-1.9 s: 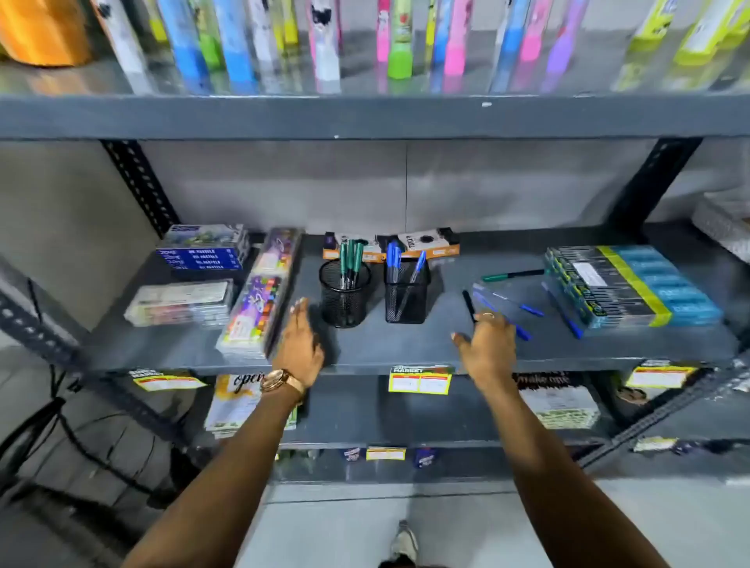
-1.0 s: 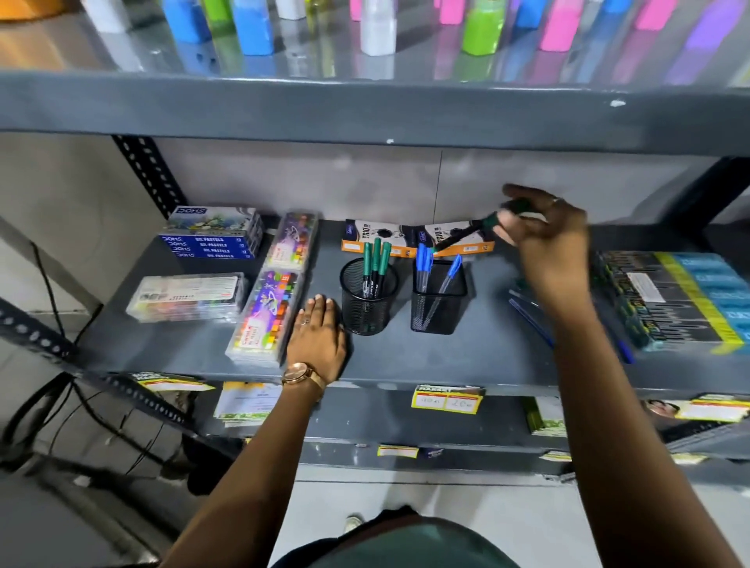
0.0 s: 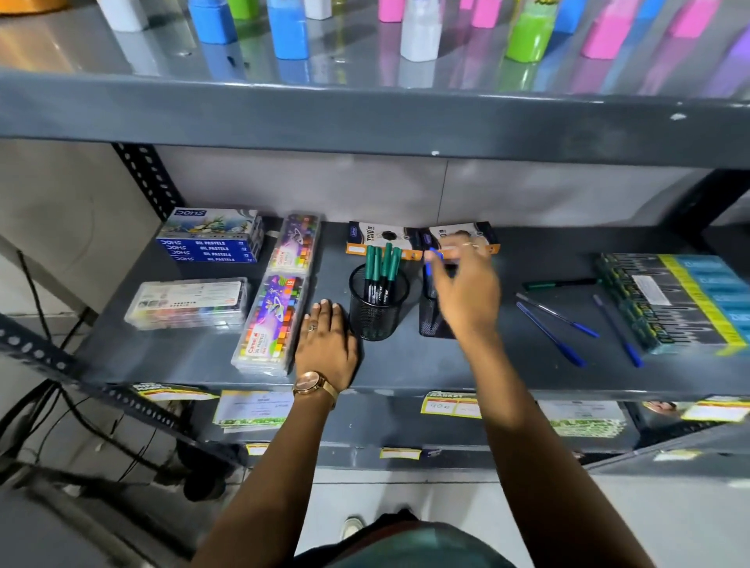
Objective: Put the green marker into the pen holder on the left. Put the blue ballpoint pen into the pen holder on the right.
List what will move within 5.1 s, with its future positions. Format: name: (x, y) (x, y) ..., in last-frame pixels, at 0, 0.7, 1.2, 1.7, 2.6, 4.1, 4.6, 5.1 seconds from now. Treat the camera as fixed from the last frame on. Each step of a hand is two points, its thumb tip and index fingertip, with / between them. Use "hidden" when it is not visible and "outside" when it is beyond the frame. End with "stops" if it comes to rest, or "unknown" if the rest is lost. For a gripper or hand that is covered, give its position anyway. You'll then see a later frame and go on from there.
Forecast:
blue ballpoint pen: (551, 334) (539, 330) (514, 252) (441, 283) hidden hidden hidden hidden
blue ballpoint pen: (558, 315) (558, 315) (558, 315) (558, 315) (561, 313) (449, 285) hidden hidden
right hand: (434, 251)/(440, 248) (552, 354)/(580, 359) (541, 230)/(550, 208) (444, 262)/(451, 249) (596, 328)/(606, 317) (450, 261)/(458, 253) (541, 272)/(543, 259) (526, 290)/(515, 284)

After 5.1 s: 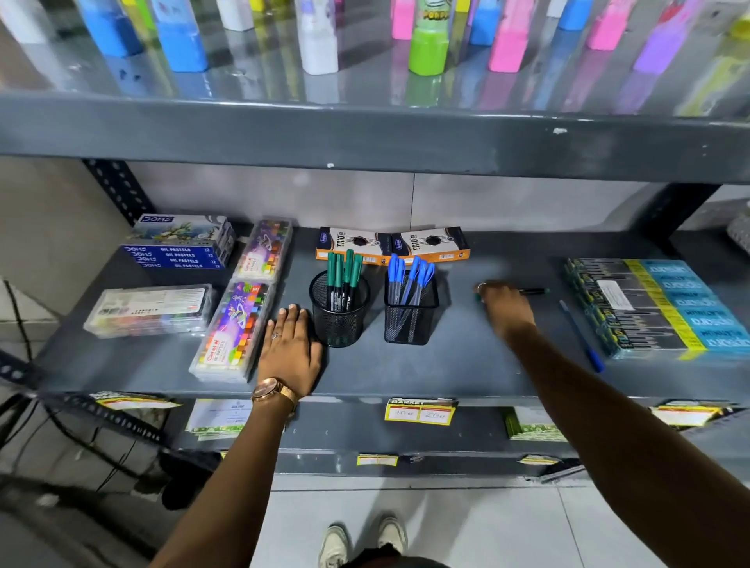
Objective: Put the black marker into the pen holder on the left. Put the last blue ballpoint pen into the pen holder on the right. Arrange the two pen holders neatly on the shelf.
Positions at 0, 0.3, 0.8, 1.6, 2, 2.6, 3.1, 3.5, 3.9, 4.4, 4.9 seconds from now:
green-capped black marker: (517, 292) (476, 229) (328, 272) hidden hidden hidden hidden hidden hidden hidden hidden
blue ballpoint pen: (581, 335) (581, 335) (581, 335) (581, 335) (577, 326) (559, 345) (538, 264) (446, 253) (408, 293) hidden hidden
left hand: (317, 340)/(303, 309) (317, 339)/(303, 308) (315, 337)/(301, 307) (318, 341)/(303, 309) (317, 341)/(303, 308) (316, 342)/(302, 309) (313, 342)/(301, 308) (313, 341)/(301, 307) (313, 340)/(301, 307) (349, 352)/(294, 308) (366, 324)/(308, 296)
right hand: (493, 297)/(484, 291) (491, 205)/(496, 189) (342, 258)/(349, 242) (429, 264)/(433, 246) (569, 346)/(576, 337) (561, 366)/(589, 368) (529, 264)/(535, 258) (470, 235)/(480, 222) (410, 274)/(418, 264) (386, 338)/(447, 307) (383, 331)/(435, 316)

